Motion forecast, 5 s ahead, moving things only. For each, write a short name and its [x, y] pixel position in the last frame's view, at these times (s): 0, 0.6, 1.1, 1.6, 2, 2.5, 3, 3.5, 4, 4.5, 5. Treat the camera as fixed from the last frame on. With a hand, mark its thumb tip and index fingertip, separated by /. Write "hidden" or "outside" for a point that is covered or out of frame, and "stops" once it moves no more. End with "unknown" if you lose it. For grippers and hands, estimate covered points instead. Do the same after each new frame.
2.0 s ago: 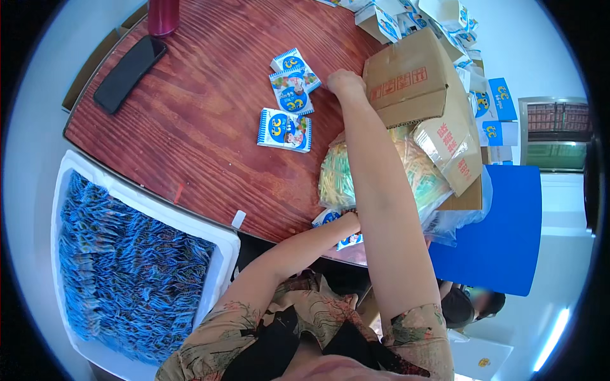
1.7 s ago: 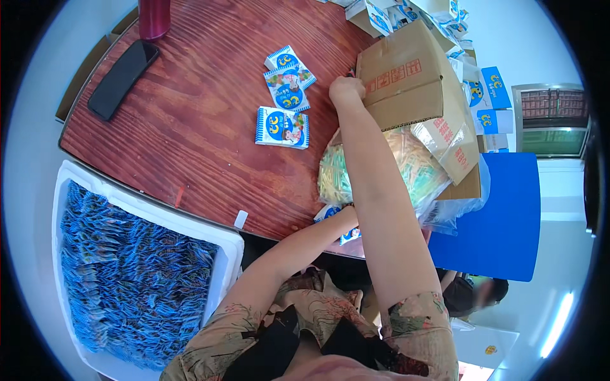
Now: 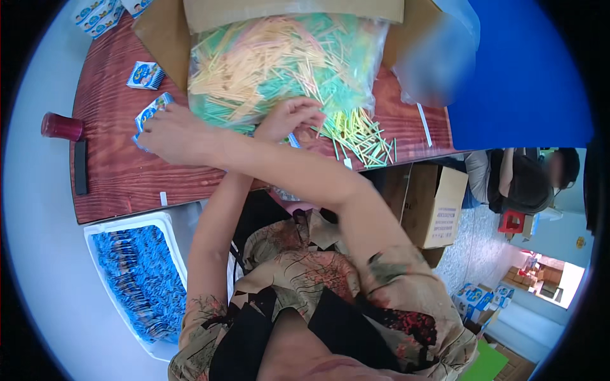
clear plastic bag of colorful candy sticks: [284, 69] [302, 63] [316, 67] [315, 48] [317, 43] [309, 24] [306, 37] [317, 40] [335, 50] [345, 55] [292, 66]
open cardboard box with red lettering: [291, 10] [291, 10] [344, 5] outside outside outside [406, 16] [410, 14] outside stops
blue and white candy packet: [146, 131] [165, 134] stops
left hand: [314, 108]/[320, 106] [357, 92]/[359, 95] [338, 118]/[329, 88] [310, 70]/[293, 32] [299, 51]/[284, 19] [290, 27]/[278, 1] [287, 49]/[273, 20] [294, 64]/[276, 32] [302, 70]/[286, 37] [301, 84]/[278, 47] [274, 99]/[245, 60]
right hand: [158, 145]/[151, 142] [358, 113]/[369, 77] [356, 112]/[368, 76] [346, 90]/[356, 53] [339, 77]/[350, 40] [328, 52]/[337, 19] [327, 69]/[339, 38] [333, 85]/[346, 50] [342, 93]/[353, 59] [360, 100]/[369, 68] [354, 112]/[340, 86]

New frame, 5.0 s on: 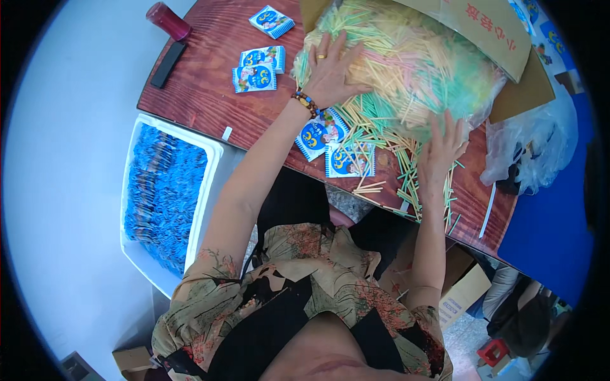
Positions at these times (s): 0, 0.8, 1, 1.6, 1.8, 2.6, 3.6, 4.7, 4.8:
clear plastic bag of colorful candy sticks: [402, 65] [393, 81] stops
blue and white candy packet: [254, 78] [254, 74] [257, 80] [236, 90] [251, 93] [290, 121] [311, 179] [310, 187] [309, 188]
blue and white candy packet: [350, 159] [350, 159] [350, 159] [339, 154] [351, 157] [355, 139] [337, 119] [310, 138] [310, 138]
left hand: [370, 92]/[362, 43] [265, 78]/[256, 55] [268, 83]/[255, 60] [236, 86]/[227, 82] [246, 92]/[237, 93] [274, 117]/[275, 118] [311, 170]/[318, 142] [298, 190]/[290, 186] [297, 190]/[291, 186]
right hand: [433, 143]/[432, 112] [384, 148]/[385, 136] [345, 181]/[346, 164] [339, 176]/[339, 157] [349, 181]/[346, 167] [371, 150]/[370, 144] [350, 110]/[356, 108] [306, 170]/[302, 161] [306, 170]/[302, 161]

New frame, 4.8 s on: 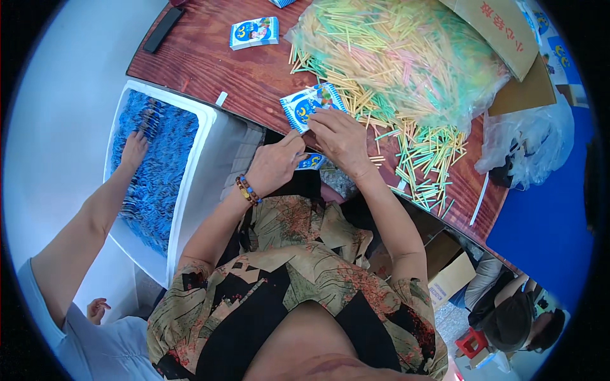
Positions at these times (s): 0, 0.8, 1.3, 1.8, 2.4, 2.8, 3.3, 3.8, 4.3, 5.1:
blue and white candy packet: [305, 161] [319, 152] [364, 146] [387, 143] [382, 134] [378, 136] [394, 150] [377, 141] [362, 141] [367, 140]
small bunch of orange candy sticks: [376, 161] [376, 161] [376, 161] [376, 161] [376, 161] [376, 161] [376, 161] [376, 161] [369, 163] [398, 139]
left hand: [304, 157]/[297, 151] [304, 148]/[301, 147] [347, 136]/[354, 129] [374, 145]/[380, 129] [368, 124]/[365, 114] [368, 133]/[371, 121] [369, 131]/[380, 129] [361, 127]/[367, 121] [351, 126]/[361, 124] [357, 125]/[365, 123]
right hand: [315, 135]/[313, 124] [356, 136]/[352, 124] [381, 146]/[377, 142] [397, 146]/[400, 132] [402, 142]/[400, 136] [415, 144]/[417, 129] [414, 144]/[412, 139] [407, 143]/[403, 141] [390, 163]/[390, 158] [409, 151]/[409, 149]

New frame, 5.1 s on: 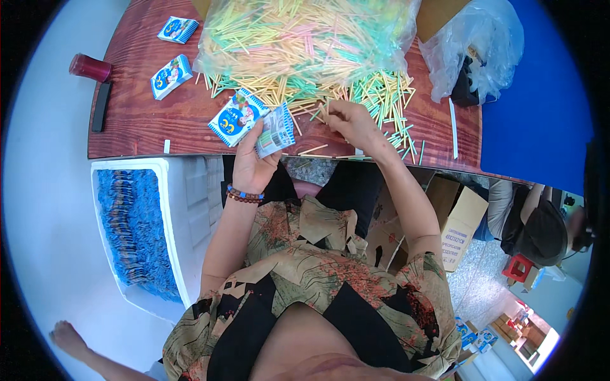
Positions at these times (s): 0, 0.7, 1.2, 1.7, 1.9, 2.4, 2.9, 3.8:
blue and white candy packet: [274, 131] [273, 130] [258, 128] [254, 127] [254, 126] [207, 128] [134, 106] [128, 100]
small bunch of orange candy sticks: [324, 111] [316, 107] [285, 107] [283, 111] hidden hidden hidden hidden
left hand: [256, 123]/[265, 116] [255, 122]/[267, 113] [242, 123]/[258, 112] [235, 125]/[254, 112] [234, 123]/[253, 111] [200, 125]/[216, 108] [147, 120]/[151, 109] [125, 105]/[114, 90]
right hand: [327, 120]/[327, 118] [310, 114]/[309, 112] [281, 123]/[282, 120] [281, 122]/[273, 112] [285, 109]/[271, 104] [238, 122]/[231, 101] [154, 98]/[153, 98] [138, 80]/[140, 70]

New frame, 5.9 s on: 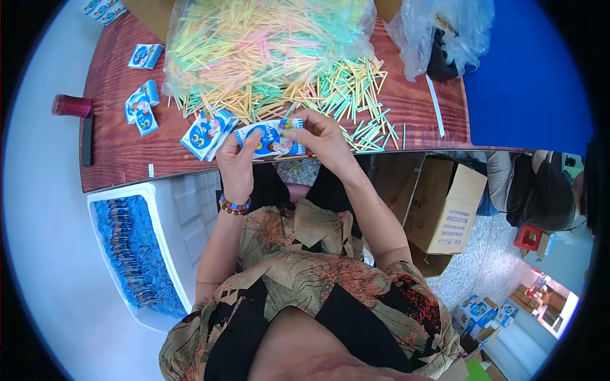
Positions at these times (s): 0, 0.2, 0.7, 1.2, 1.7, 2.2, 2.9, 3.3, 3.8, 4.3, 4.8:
left hand: [255, 133]/[258, 129] [266, 127]/[270, 121] [255, 134]/[263, 140] [250, 130]/[254, 124] [264, 136]/[265, 131] [260, 133]/[267, 131] [257, 127]/[272, 133] [249, 123]/[263, 127] [243, 126]/[255, 127] [242, 130]/[254, 133] [239, 131]/[251, 134]
right hand: [290, 133]/[286, 129] [304, 132]/[301, 128] [301, 135]/[297, 131] [289, 145]/[288, 136] [292, 136]/[289, 130] [316, 136]/[311, 126] [344, 121]/[336, 108] [341, 96]/[327, 82] [336, 82]/[326, 73] [352, 69]/[348, 65] [342, 82]/[334, 71]

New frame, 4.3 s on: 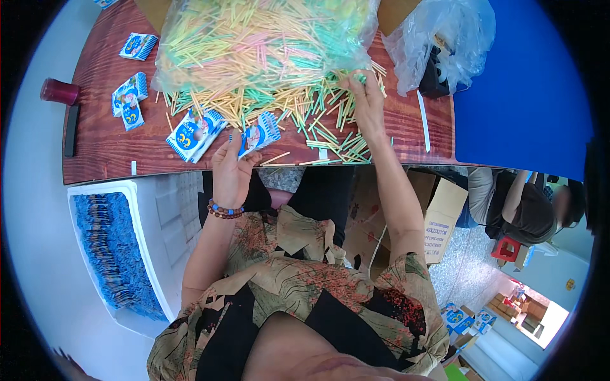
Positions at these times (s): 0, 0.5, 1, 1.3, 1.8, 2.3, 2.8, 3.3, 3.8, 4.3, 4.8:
blue and white candy packet: [255, 135] [253, 137] [241, 144] [239, 147] [230, 142] [273, 84] [174, 91] [191, 129] [201, 132] [196, 131] [216, 128]
small bunch of green and yellow candy sticks: hidden hidden [315, 87] [316, 99] [312, 91] [270, 123] [206, 134] [191, 125] [199, 113] hidden hidden
left hand: [233, 135]/[245, 139] [230, 136]/[242, 140] [219, 144]/[231, 147] [218, 147]/[230, 149] [209, 142]/[223, 141] [249, 77]/[267, 87] [163, 110]/[190, 93] [168, 135]/[181, 129] [174, 139]/[187, 130] [176, 141]/[191, 135] [195, 137]/[207, 132]
right hand: [350, 80]/[346, 76] [338, 93]/[332, 80] [316, 99]/[315, 92] [317, 103]/[314, 93] [314, 86]/[308, 88] [260, 116]/[255, 118] [205, 125]/[193, 124] [187, 114]/[177, 106] [201, 120]/[201, 78] [299, 133]/[290, 128] [300, 134]/[298, 133]

